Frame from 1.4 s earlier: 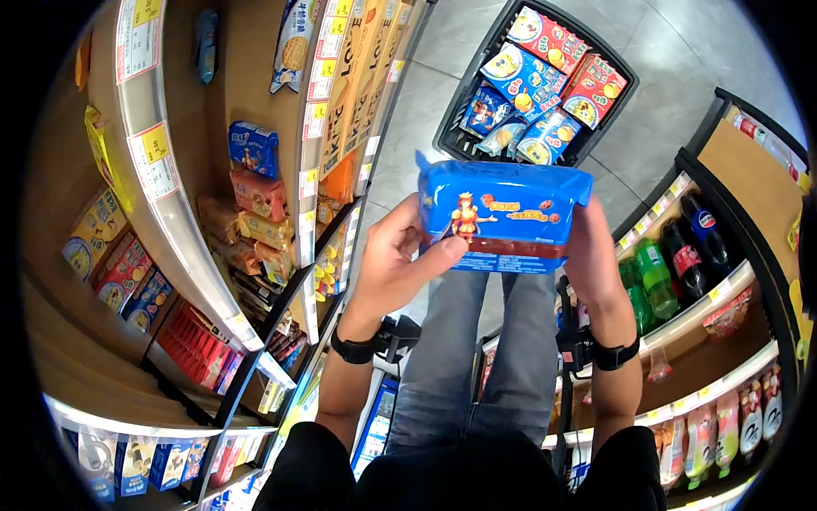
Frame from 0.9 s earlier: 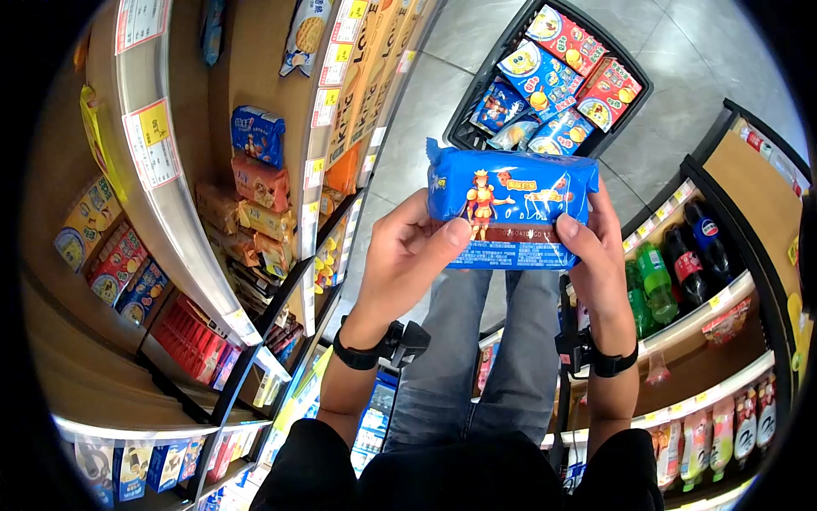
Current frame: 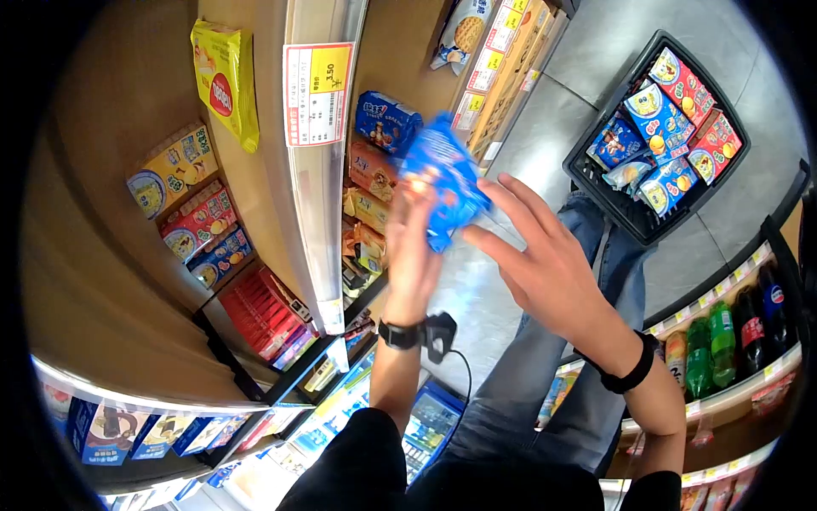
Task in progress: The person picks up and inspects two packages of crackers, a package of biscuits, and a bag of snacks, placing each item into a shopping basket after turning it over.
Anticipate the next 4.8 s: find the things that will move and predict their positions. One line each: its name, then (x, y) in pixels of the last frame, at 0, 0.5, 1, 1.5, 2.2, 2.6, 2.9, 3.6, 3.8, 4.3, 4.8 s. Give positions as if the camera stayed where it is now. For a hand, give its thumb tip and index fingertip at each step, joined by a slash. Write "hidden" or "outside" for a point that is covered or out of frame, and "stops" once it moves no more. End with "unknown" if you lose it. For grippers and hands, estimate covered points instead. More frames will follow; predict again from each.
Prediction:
blue Prince biscuit package: (442, 181) (381, 125) (341, 92) (349, 99) stops
blue Prince biscuit package: (614, 142) (614, 142) (614, 142) (614, 142) (616, 139) (648, 256) (660, 278) (655, 273) (645, 247) (630, 261) (601, 246)
left hand: (426, 190)/(423, 174) (349, 106)/(332, 104) (361, 89)/(330, 88) (450, 142)/(423, 119) (572, 242)/(577, 232) (623, 255)/(611, 212) (641, 299)/(670, 268) (652, 313)/(587, 185) (639, 298)/(586, 223) (607, 286)/(592, 223) (578, 277)/(562, 222)
right hand: (518, 253)/(483, 229) (536, 287)/(524, 270) (544, 271)/(536, 255) (620, 196)/(620, 180) (612, 168)/(608, 147) (659, 256)/(674, 219) (681, 316)/(709, 288) (684, 308)/(720, 290) (687, 308)/(714, 232) (668, 265)/(654, 190) (632, 255)/(627, 187)

